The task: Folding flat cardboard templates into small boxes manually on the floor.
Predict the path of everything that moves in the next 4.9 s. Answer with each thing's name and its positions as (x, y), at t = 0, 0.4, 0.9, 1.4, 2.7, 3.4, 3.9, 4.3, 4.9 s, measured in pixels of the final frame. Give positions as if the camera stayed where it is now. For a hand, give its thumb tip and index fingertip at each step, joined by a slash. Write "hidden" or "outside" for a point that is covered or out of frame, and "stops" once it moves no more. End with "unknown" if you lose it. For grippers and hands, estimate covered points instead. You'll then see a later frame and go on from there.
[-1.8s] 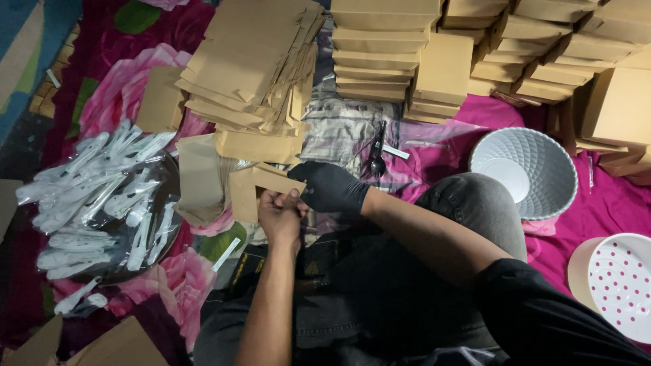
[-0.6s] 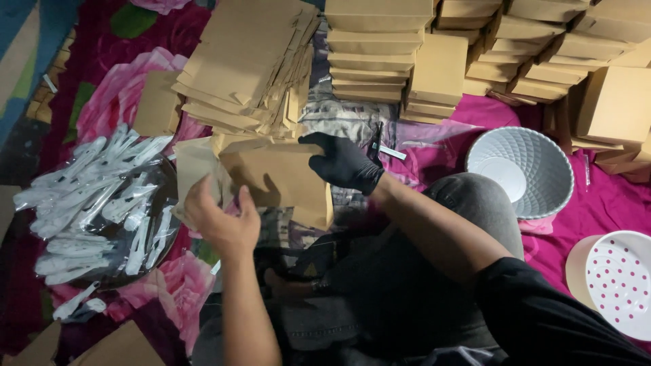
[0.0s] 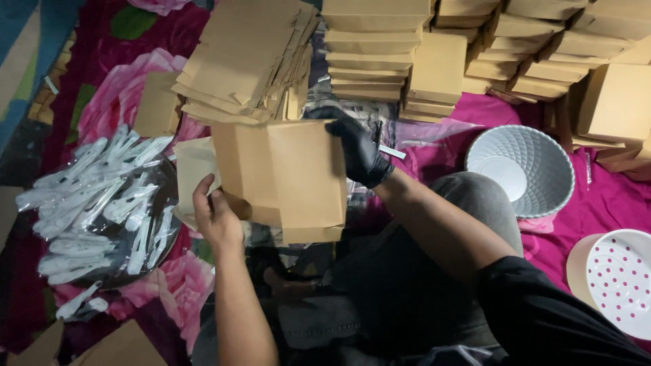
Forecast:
brown cardboard clamshell box: (282, 177) (269, 126) (262, 124) (268, 131) (272, 140) (272, 141) (274, 141) (273, 140) (280, 140)
left hand: (214, 190)/(210, 173) (211, 184)/(196, 182) (256, 182)/(250, 175) (268, 177)/(259, 174) (274, 187)/(277, 189) stops
right hand: (325, 132)/(308, 117) (340, 108)/(337, 93) (329, 124)/(330, 107) (289, 194)/(286, 185) (294, 169)/(288, 172) (293, 176)/(285, 173) (295, 171)/(288, 173) (284, 191)/(281, 177) (287, 192)/(284, 177)

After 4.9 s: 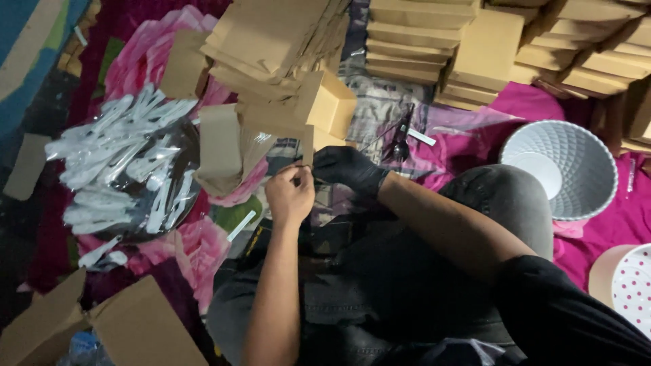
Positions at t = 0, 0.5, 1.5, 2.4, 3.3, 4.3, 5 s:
brown cardboard clamshell box: (312, 122) (314, 120) (318, 127) (318, 150) (313, 132) (298, 114) (294, 116)
left hand: (303, 169)/(307, 174) (305, 169)/(307, 172) (312, 181)/(306, 182) (286, 189)/(286, 193) (274, 178)/(271, 180) (268, 175)/(266, 179) (271, 173)/(266, 180)
right hand: (314, 175)/(311, 161) (313, 173)/(311, 158) (311, 183)/(314, 175) (331, 143)/(345, 126) (345, 134)/(356, 121) (341, 126)/(350, 95) (339, 128)/(347, 101)

